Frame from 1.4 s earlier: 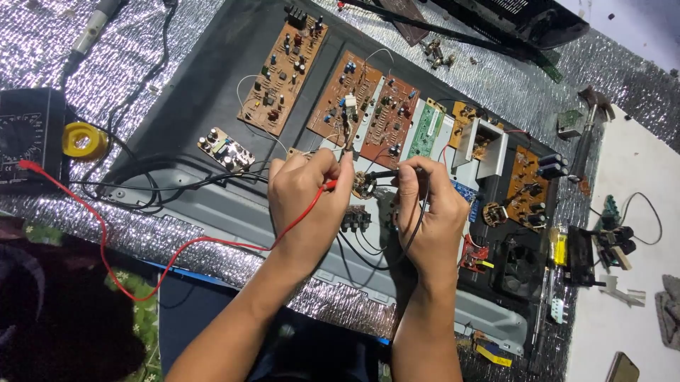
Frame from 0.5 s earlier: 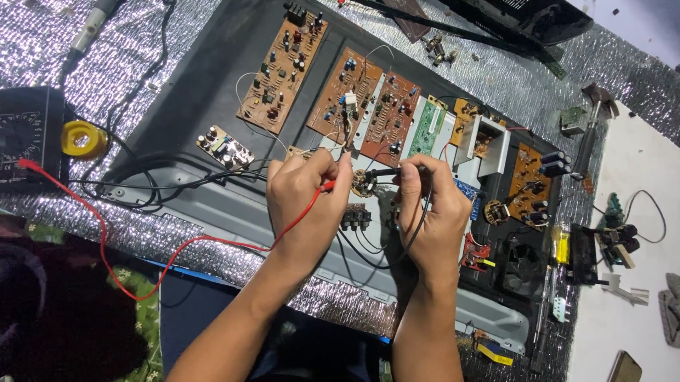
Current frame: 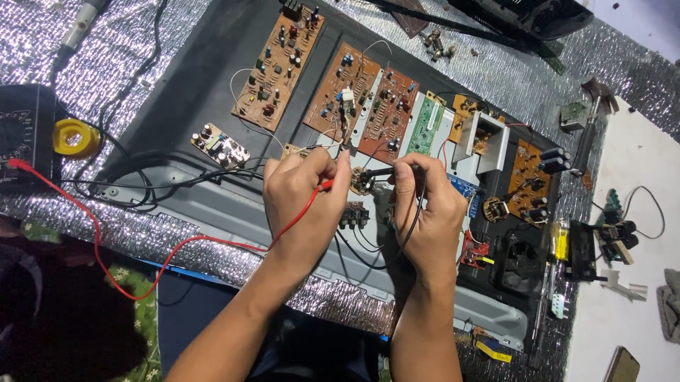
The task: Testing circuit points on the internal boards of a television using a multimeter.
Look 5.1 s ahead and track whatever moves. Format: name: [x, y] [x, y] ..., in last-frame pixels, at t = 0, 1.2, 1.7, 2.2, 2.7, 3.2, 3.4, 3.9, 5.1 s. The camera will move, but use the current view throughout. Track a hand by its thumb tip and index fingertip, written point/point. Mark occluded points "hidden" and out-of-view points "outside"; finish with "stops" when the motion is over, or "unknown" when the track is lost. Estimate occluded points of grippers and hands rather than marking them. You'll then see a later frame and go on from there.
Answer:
red test probe: [326, 185] [324, 183] [333, 171] [330, 171] [326, 182] [322, 203] [306, 215] [281, 241] [209, 317]
black test probe: [387, 171] [384, 174] [383, 172] [384, 172] [408, 172] [423, 178] [432, 174] [458, 234] [470, 295]
left hand: [348, 153]/[332, 189] [344, 150]/[330, 187] [342, 138]/[335, 178] [339, 138]/[332, 177] [345, 143]/[333, 187] [332, 167]/[321, 204] [318, 178]/[310, 214] [284, 206]/[279, 239] [201, 286]/[202, 322]
right hand: [403, 162]/[393, 164] [399, 165]/[391, 166] [397, 164]/[390, 165] [398, 163]/[392, 166] [427, 166]/[419, 165] [440, 176]/[430, 173] [447, 177]/[441, 171] [468, 253]/[475, 240] [484, 322]/[497, 312]

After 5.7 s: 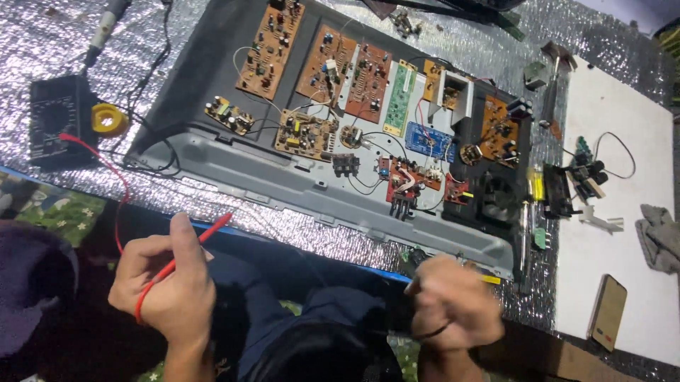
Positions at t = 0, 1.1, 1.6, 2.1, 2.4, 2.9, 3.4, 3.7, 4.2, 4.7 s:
red test probe: [197, 242] [377, 188] [379, 173] [376, 167] [372, 169] [376, 168] stops
black test probe: [416, 261] [448, 215] [441, 192] [438, 184] [437, 181] [432, 178] [433, 178] [433, 178] [431, 178] [428, 174]
left hand: [180, 222]/[181, 247] [381, 159]/[372, 189] [384, 144]/[378, 174] [378, 141]/[374, 168] [390, 140]/[381, 169] [395, 140]/[382, 170] [394, 146]/[381, 174] stops
right hand: [427, 295]/[429, 285] [459, 228]/[459, 221] [447, 199]/[447, 193] [445, 188]/[443, 183] [449, 183]/[444, 181] [453, 178]/[441, 179] [456, 175]/[445, 177] [459, 176]/[446, 177] [455, 174]/[442, 177] [446, 166]/[433, 170]

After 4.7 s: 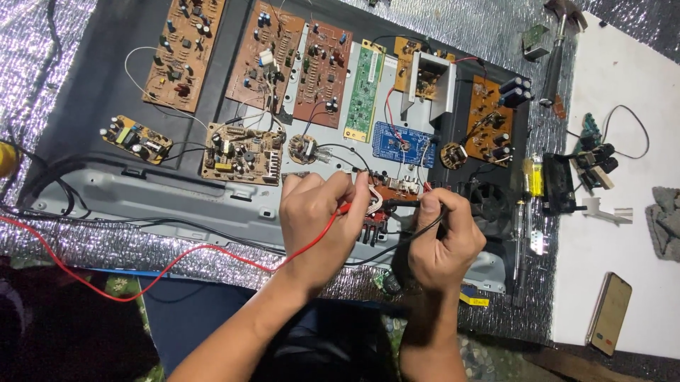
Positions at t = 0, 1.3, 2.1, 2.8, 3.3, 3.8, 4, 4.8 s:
red test probe: [345, 207] [342, 205] [336, 210] [327, 218] [329, 221] [326, 220] [325, 222] [310, 231]
black test probe: [410, 203] [409, 204] [430, 223] [423, 230] [417, 233] [416, 234] [416, 236] [414, 263]
left hand: [361, 173]/[349, 215] [359, 173]/[346, 215] [358, 174]/[341, 217] [346, 185]/[333, 220] [346, 188]/[334, 224] [344, 187]/[332, 220] [342, 190]/[332, 224] [309, 203]/[303, 232]
right hand: [432, 193]/[417, 196] [432, 199]/[419, 199] [461, 230]/[452, 228] [446, 244]/[447, 242] [445, 246]/[443, 244] [440, 249]/[441, 246] [442, 251]/[442, 247] [419, 284]/[426, 281]

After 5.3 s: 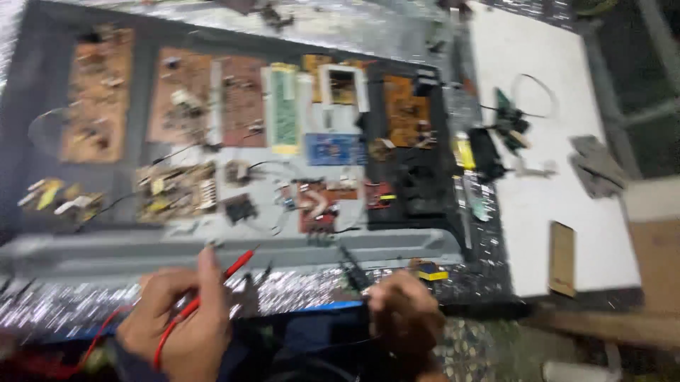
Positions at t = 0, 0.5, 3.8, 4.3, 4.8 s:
red test probe: [217, 281] [167, 367] hidden [296, 364] [305, 163]
black test probe: [357, 271] [374, 296] hidden hidden hidden
black multimeter: hidden outside [242, 328] outside [512, 46]
left hand: [205, 258]/[205, 284] [158, 336]/[156, 379] unknown
right hand: [374, 293]/[373, 301] [392, 319]/[401, 312] [266, 375]/[266, 243] [612, 162]/outside outside

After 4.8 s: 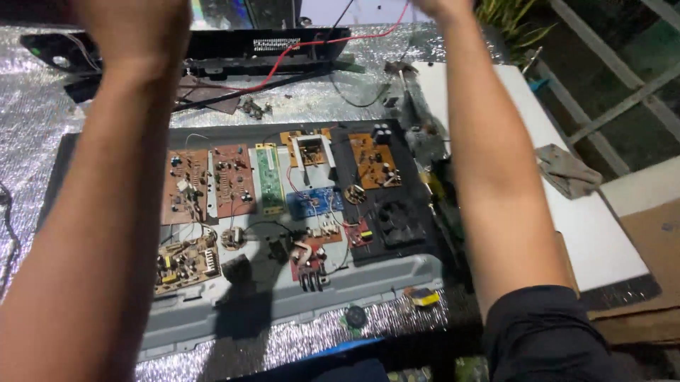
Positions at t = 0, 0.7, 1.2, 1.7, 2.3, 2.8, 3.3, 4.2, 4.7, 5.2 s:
red test probe: [265, 220] [263, 52] [260, 66] [272, 105] hidden hidden hidden hidden hidden hidden
black test probe: hidden hidden [342, 29] [293, 101] [289, 108] [290, 114] [289, 113] [290, 115] [291, 108] [288, 114]
black multimeter: [414, 102] [343, 81] stops
left hand: outside/[198, 29] [251, 32]/[247, 47] [247, 45]/[245, 64] [261, 82]/[259, 96] [271, 103]/[272, 112] [273, 109]/[276, 114] [272, 111]/[276, 115] [271, 112]/[275, 117] [274, 111]/[273, 110] [275, 111]/[273, 109]
right hand: [373, 18]/[406, 15] [362, 59]/[385, 52] [338, 12]/[332, 31] [288, 78]/[291, 88] [284, 90]/[286, 96] [287, 99]/[289, 99] [286, 102]/[289, 102] [288, 103]/[291, 103] [287, 94]/[292, 95] [285, 100]/[289, 102]

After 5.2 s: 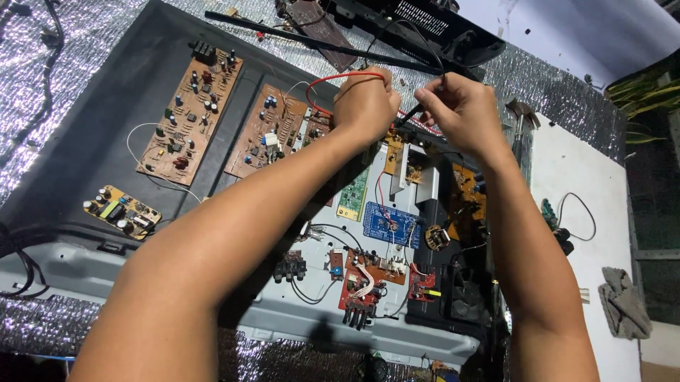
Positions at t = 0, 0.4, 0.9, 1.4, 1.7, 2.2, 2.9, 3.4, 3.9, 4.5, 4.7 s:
red test probe: hidden [388, 131] [397, 110] [392, 128] [391, 128] [391, 127] [390, 128] hidden hidden hidden [396, 119]
left hand: [390, 95]/[387, 91] [385, 96]/[386, 97] [387, 95]/[388, 101] [386, 96]/[387, 103] [385, 96]/[387, 104] [387, 93]/[389, 101] [388, 94]/[388, 103] [385, 96]/[387, 106] [384, 95]/[386, 105] [389, 95]/[389, 104] [391, 90]/[393, 101]
right hand: [420, 94]/[423, 99] [411, 105]/[416, 105] [410, 104]/[414, 104] [418, 101]/[420, 105] [419, 101]/[421, 105] [422, 100]/[421, 107] [422, 103]/[422, 109] [424, 101]/[423, 108] [422, 102]/[422, 108] [424, 100]/[423, 107] [434, 97]/[433, 104]

